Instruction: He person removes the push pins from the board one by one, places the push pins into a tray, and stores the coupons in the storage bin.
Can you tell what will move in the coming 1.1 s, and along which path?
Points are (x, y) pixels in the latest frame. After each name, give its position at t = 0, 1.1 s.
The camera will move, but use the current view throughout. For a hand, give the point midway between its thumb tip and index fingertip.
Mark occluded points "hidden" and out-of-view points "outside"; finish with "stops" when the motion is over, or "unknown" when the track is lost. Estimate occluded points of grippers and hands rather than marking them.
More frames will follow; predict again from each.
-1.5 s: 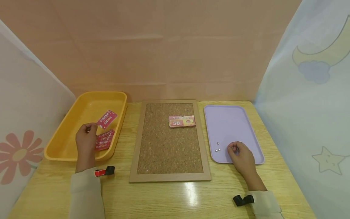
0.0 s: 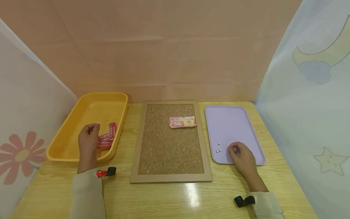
left hand: (97, 125) (134, 122)
right hand: (234, 150) (224, 141)

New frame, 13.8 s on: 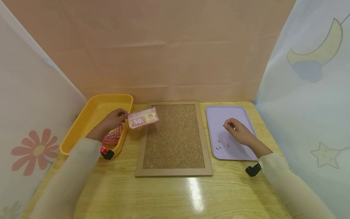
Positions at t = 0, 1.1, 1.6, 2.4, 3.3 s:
pink and yellow 50 coupon: (143, 118) (111, 122) (110, 125) (111, 127) (111, 130)
silver push pin: (224, 125) (229, 132) (228, 132) (229, 135) hidden
left hand: (128, 115) (94, 125) (93, 129) (94, 131) (94, 133)
right hand: (229, 126) (234, 133) (234, 133) (235, 135) (231, 137)

